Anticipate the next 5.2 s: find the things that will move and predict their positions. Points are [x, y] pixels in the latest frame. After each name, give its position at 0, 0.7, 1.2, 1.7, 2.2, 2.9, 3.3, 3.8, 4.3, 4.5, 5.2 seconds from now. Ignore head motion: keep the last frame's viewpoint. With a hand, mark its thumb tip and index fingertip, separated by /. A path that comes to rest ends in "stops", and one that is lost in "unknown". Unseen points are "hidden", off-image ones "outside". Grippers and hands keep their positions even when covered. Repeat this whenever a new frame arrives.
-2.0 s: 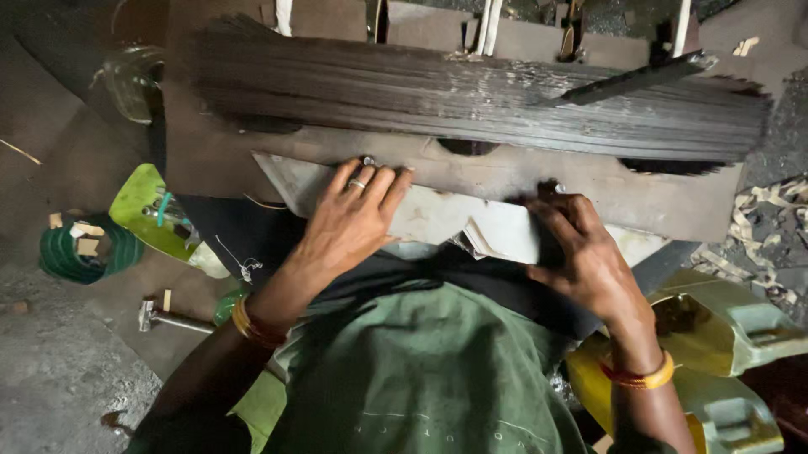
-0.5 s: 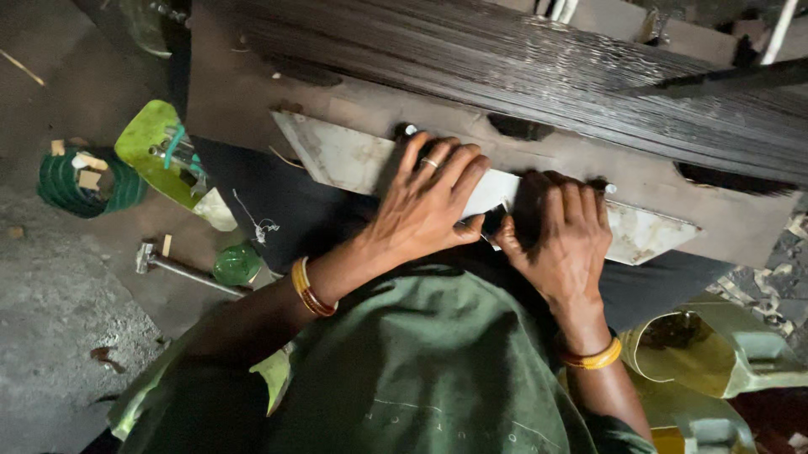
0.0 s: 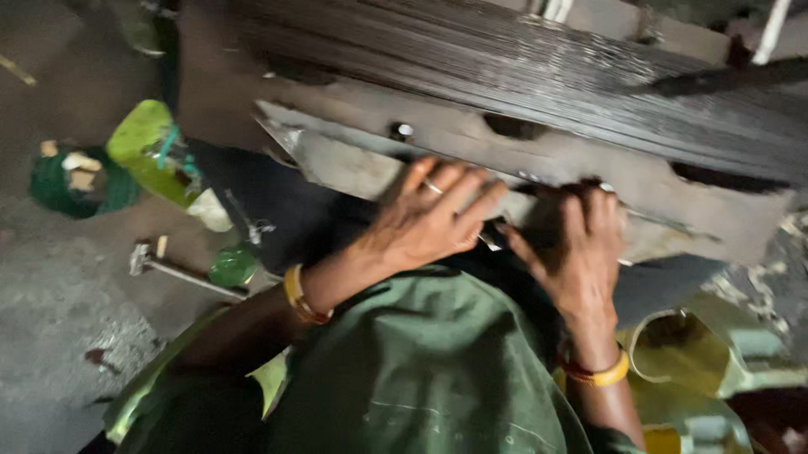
notched thin steel lamination sheet: [492, 204] [513, 196] [505, 206] [476, 180] [454, 99] [463, 111] [467, 103] [499, 134] [487, 127] [487, 132] [493, 121]
left hand: [477, 225]/[499, 180] [497, 226]/[510, 163] [473, 205]/[504, 183] [354, 144]/[368, 128] [242, 46]/[226, 38] [242, 48]/[229, 30] [248, 51]/[230, 35] [237, 60]/[192, 36] [284, 65]/[255, 54] [287, 67]/[257, 53] [304, 77]/[269, 63]
right hand: [506, 231]/[552, 194] [521, 246]/[567, 172] [587, 228]/[596, 230] [587, 225]/[605, 226] [606, 198]/[613, 187] [587, 182]/[596, 175] [622, 183]/[616, 169] [600, 207]/[607, 195] [579, 232]/[582, 215] [578, 233]/[577, 215] [573, 234]/[582, 230]

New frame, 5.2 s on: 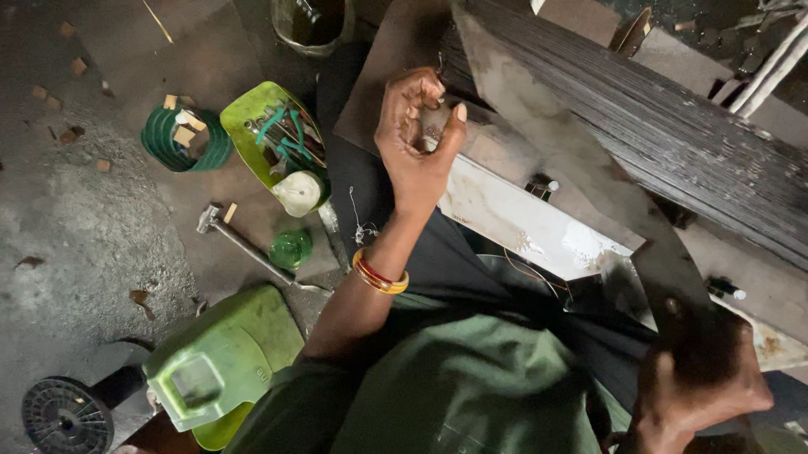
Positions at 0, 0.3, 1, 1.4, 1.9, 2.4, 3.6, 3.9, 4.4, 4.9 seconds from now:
notched thin steel lamination sheet: [612, 189] [620, 202] [624, 212] [621, 205] [636, 199] [623, 201] [682, 226] [681, 228] [683, 225] [678, 210]
knife with black taped handle: outside outside outside outside outside outside [807, 345] outside [805, 361] hidden
left hand: [462, 110]/[440, 92] [476, 105]/[442, 94] [461, 108]/[434, 99] [456, 108]/[429, 96] [478, 124]/[467, 104] [466, 115]/[443, 111] [653, 194]/[651, 205] [654, 198]/[660, 207] [652, 197]/[648, 208] [653, 194]/[649, 194]
right hand: [674, 324]/[684, 322] [681, 334]/[688, 332] [711, 311]/[720, 296] [701, 295]/[720, 293] [735, 273]/[763, 274] [740, 276]/[758, 286] [782, 346]/[801, 353] outside [778, 361]/[789, 352] outside

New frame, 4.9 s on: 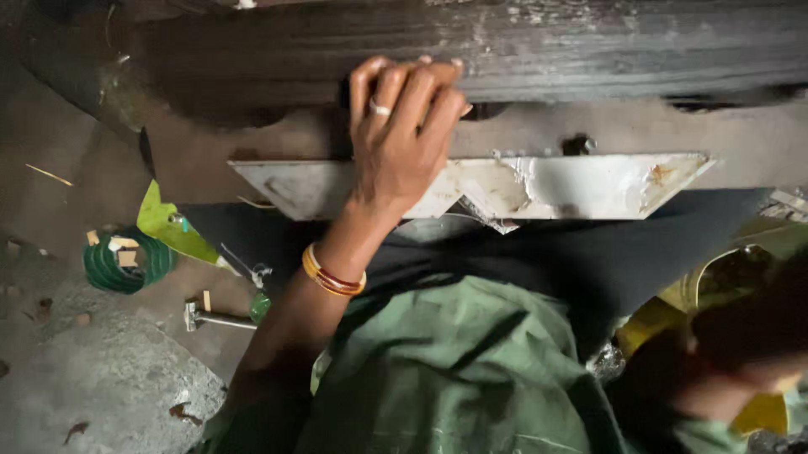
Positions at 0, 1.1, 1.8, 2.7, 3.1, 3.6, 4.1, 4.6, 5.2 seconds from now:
notched thin steel lamination sheet: [486, 101] [468, 104] [461, 104] hidden hidden hidden hidden hidden hidden
left hand: [458, 98]/[450, 101] [271, 117]/[284, 121] [301, 122]/[300, 117] [451, 211]/[436, 148] [451, 209]/[438, 150] [452, 209]/[437, 148] [459, 209]/[439, 148] stops
right hand: [792, 249]/outside [714, 101]/[706, 126] unknown

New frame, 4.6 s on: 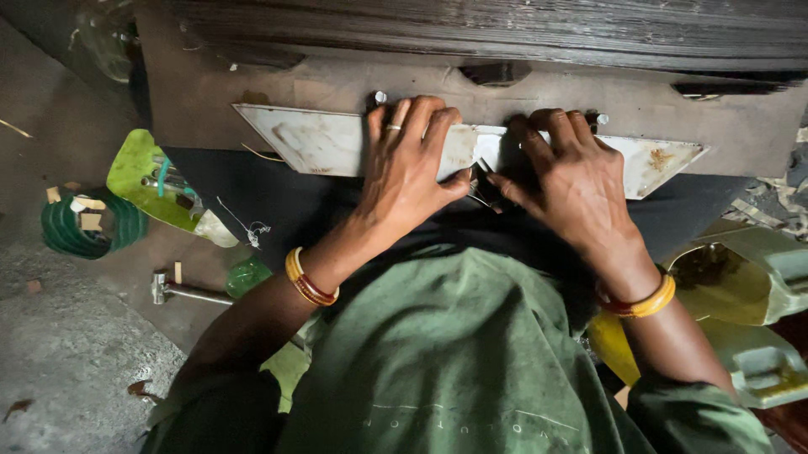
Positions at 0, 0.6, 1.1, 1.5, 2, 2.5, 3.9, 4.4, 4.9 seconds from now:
notched thin steel lamination sheet: [480, 144] [483, 142] [514, 152] [533, 111] [530, 142] [535, 122] [521, 70] [544, 54] [522, 55]
left hand: [464, 174]/[454, 117] [470, 176]/[456, 116] [432, 156]/[440, 137] [401, 145]/[391, 132] [419, 173]/[412, 153] [446, 146]/[435, 129] [492, 65]/[507, 48] [497, 69]/[494, 75] [448, 76]/[470, 50]
right hand: [495, 182]/[519, 121] [496, 183]/[526, 126] [571, 182]/[591, 151] [700, 121]/[790, 82] [664, 117]/[710, 100] [725, 131]/[777, 108] outside unknown

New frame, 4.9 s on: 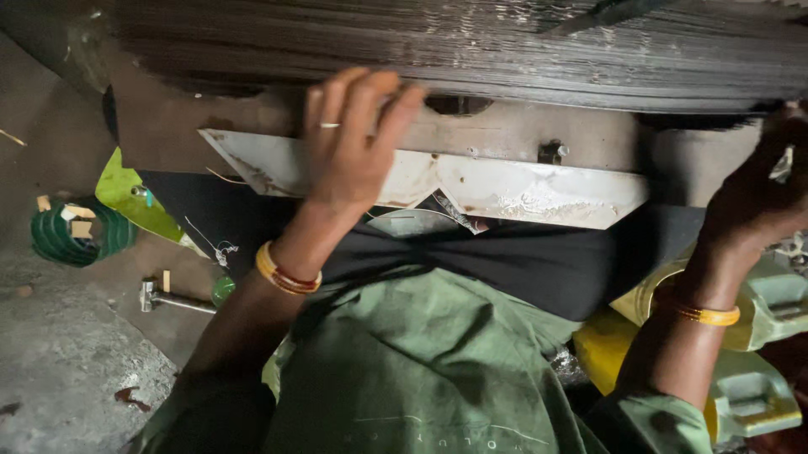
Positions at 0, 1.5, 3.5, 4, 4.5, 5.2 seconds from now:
notched thin steel lamination sheet: [461, 95] [509, 109] [462, 111] [463, 98] [463, 94] [443, 117]
left hand: [395, 111]/[412, 89] [356, 112]/[351, 107] [407, 93]/[422, 104] [411, 99]/[420, 104] [412, 92]/[416, 89] [318, 120]/[321, 106]
right hand: [779, 119]/[783, 101] [780, 129]/[788, 125] [781, 138]/[759, 126] unknown

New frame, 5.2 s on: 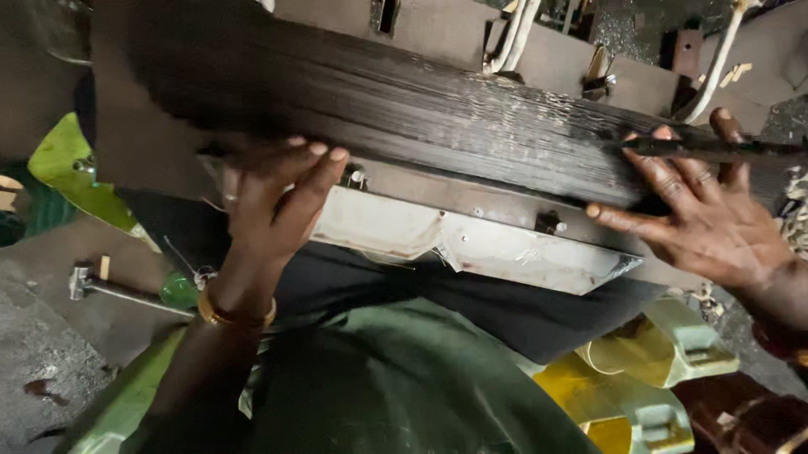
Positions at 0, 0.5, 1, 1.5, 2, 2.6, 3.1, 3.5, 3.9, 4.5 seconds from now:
notched thin steel lamination sheet: [454, 178] [442, 193] [444, 185] [464, 143] [463, 128] [483, 146] [484, 164] [487, 175] hidden hidden
left hand: [330, 164]/[340, 158] [316, 168]/[307, 164] [315, 160]/[318, 159] [315, 150]/[328, 118] [315, 140]/[337, 109] [316, 161]/[329, 129] [305, 159]/[308, 141] [304, 165]/[299, 142] [422, 261]/[426, 194] [426, 248]/[429, 197]
right hand: [633, 240]/[592, 211] [616, 239]/[566, 218] [589, 214]/[552, 201] [592, 178]/[585, 145] [613, 211]/[638, 175] [578, 214]/[629, 198] [626, 209]/[626, 213] [628, 212]/[633, 226] [486, 261]/[510, 220] [451, 258]/[495, 215]

